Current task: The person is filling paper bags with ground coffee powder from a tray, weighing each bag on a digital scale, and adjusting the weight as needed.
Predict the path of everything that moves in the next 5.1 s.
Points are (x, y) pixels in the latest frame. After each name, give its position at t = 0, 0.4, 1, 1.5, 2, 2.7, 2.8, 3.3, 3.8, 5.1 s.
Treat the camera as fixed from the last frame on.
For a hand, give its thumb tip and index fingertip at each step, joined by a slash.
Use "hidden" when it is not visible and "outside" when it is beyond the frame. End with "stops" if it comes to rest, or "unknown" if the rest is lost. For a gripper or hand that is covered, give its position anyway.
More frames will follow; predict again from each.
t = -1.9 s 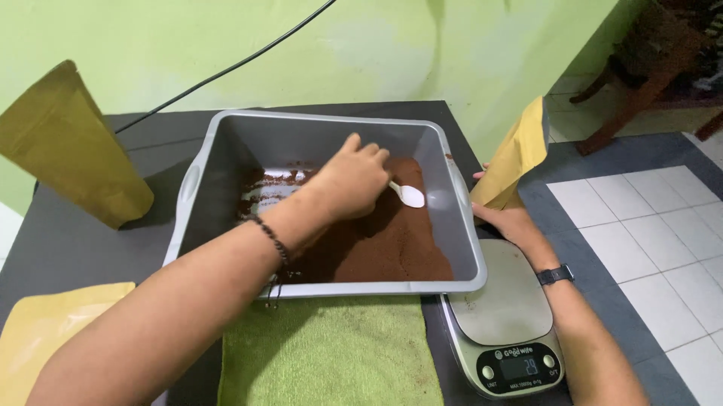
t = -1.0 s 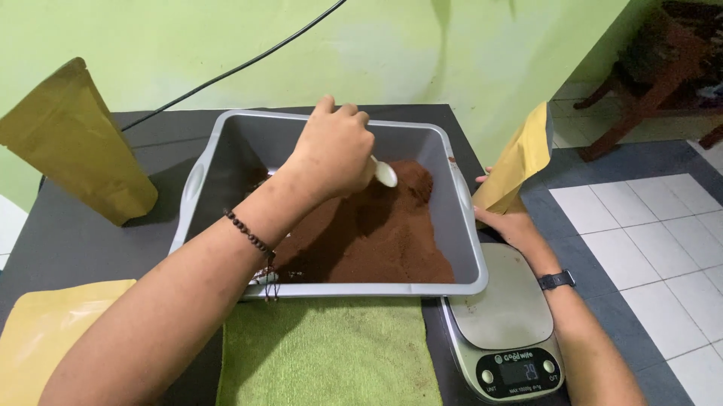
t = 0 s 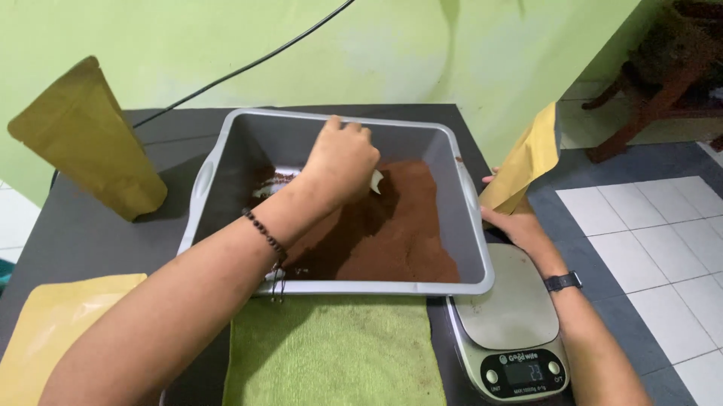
white plastic spoon: (375, 179) (405, 169) (408, 187) (409, 165) (410, 175) (406, 168) (406, 173) (407, 182) (410, 196) (396, 159)
open kraft paper pouch: (525, 160) (525, 161) (525, 161) (524, 163) (523, 161) (524, 161) (525, 160) (523, 161) (521, 157) (554, 261)
left hand: (362, 173)/(360, 160) (387, 168)/(379, 160) (373, 186)/(373, 185) (379, 164)/(382, 157) (386, 172)/(378, 169) (378, 168)/(380, 163) (373, 174)/(374, 171) (379, 175)/(379, 170) (384, 183)/(381, 182) (366, 148)/(372, 143)
right hand: (477, 212)/(495, 173) (477, 212)/(494, 175) (477, 212)/(495, 174) (477, 212)/(496, 173) (476, 212)/(495, 172) (476, 212)/(497, 173) (477, 211)/(497, 172) (471, 214)/(493, 174) (469, 210)/(491, 175) (475, 316)/(522, 251)

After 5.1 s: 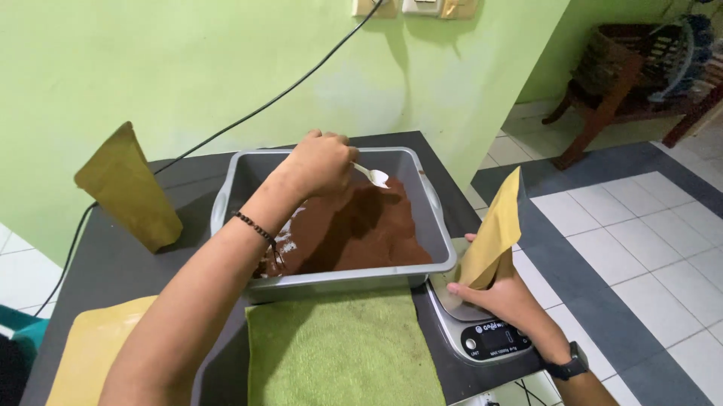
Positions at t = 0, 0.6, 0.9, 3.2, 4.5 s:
white plastic spoon: (372, 175) (331, 226) (303, 261) (246, 271) hidden
open kraft paper pouch: (493, 231) (508, 235) (509, 234) (484, 252) (484, 252)
left hand: (346, 168)/(351, 165) (301, 252)/(301, 254) (300, 248)/(303, 247) (212, 254)/(210, 263) outside
right hand: (449, 292)/(481, 236) (453, 296)/(484, 231) (471, 307)/(522, 237) outside/(375, 363) (299, 399)/(309, 395)

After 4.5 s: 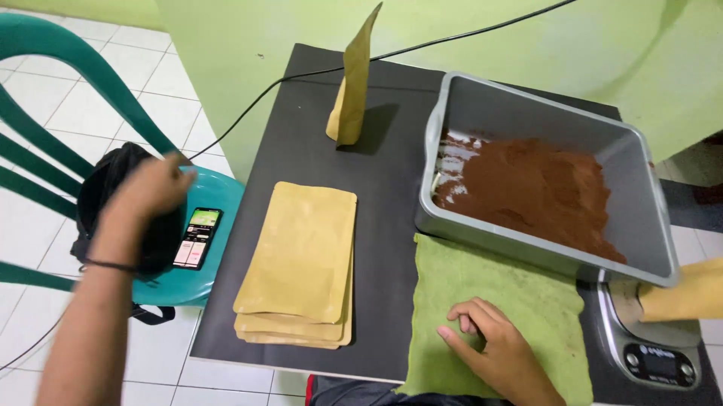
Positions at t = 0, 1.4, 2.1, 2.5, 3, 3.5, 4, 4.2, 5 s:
white plastic spoon: hidden (424, 196) (424, 196) (424, 196) (449, 178) (474, 161) (498, 144) (514, 146) (579, 156)
open kraft paper pouch: (687, 293) (687, 293) (687, 293) (687, 293) (687, 293) outside outside outside outside
left hand: (200, 173)/(193, 165) (200, 232)/(206, 209) (144, 190)/(144, 198) (159, 154)/(167, 148) (491, 182)/(436, 140) (415, 188)/(412, 186) (467, 157)/(457, 159) (497, 149)/(491, 149) (549, 153)/(547, 143)
right hand: (445, 331)/(452, 331) (424, 338)/(444, 332) (418, 334)/(435, 326) unknown

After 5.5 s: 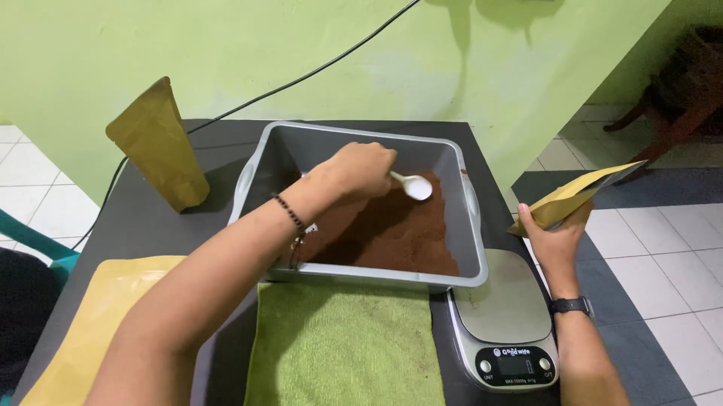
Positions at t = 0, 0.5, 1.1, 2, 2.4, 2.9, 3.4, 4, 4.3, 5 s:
white plastic spoon: (410, 184) (414, 182) (419, 184) (404, 191) (410, 184) hidden hidden (342, 217) (353, 217) hidden
open kraft paper pouch: (571, 198) (565, 203) (564, 199) (562, 198) stops
left hand: (385, 181)/(384, 173) (392, 184)/(387, 174) (398, 179)/(397, 176) (414, 180)/(408, 181) (416, 175)/(401, 178) (421, 171)/(410, 179) (399, 166)/(386, 167) (370, 174)/(375, 181) (371, 171)/(375, 181) (374, 166)/(382, 170)

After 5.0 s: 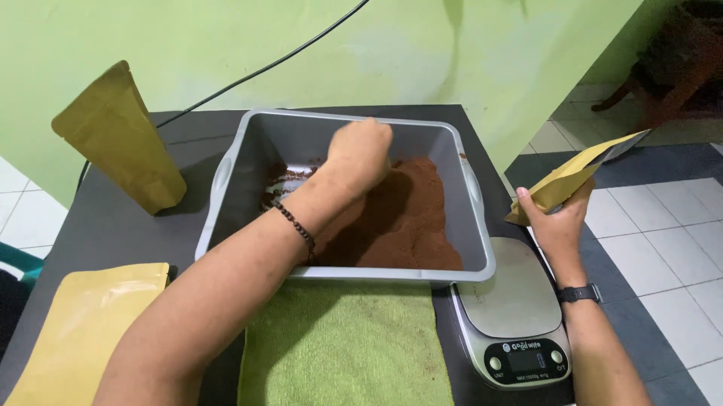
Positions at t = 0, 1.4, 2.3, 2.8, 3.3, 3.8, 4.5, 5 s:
left hand: (365, 153)/(374, 157) (424, 131)/(422, 143) (422, 135)/(416, 158) (422, 142)/(416, 159) (429, 153)/(418, 175) (441, 148)/(426, 167) (438, 150)/(429, 168) (433, 137)/(423, 156)

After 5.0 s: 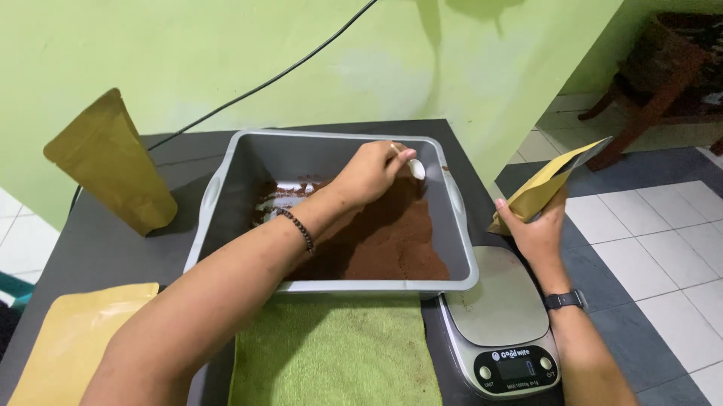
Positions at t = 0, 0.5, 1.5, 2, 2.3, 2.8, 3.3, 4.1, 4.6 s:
white plastic spoon: (412, 165) (411, 165) (416, 194) (415, 194) (416, 197) (417, 182) (414, 175) (417, 196) (422, 197)
left hand: (416, 151)/(408, 169) (415, 156)/(405, 171) (425, 184)/(409, 200) (431, 183)/(412, 197) (429, 184)/(410, 201) (427, 173)/(407, 187) (413, 171)/(412, 173) (429, 188)/(410, 198) (435, 185)/(412, 200)

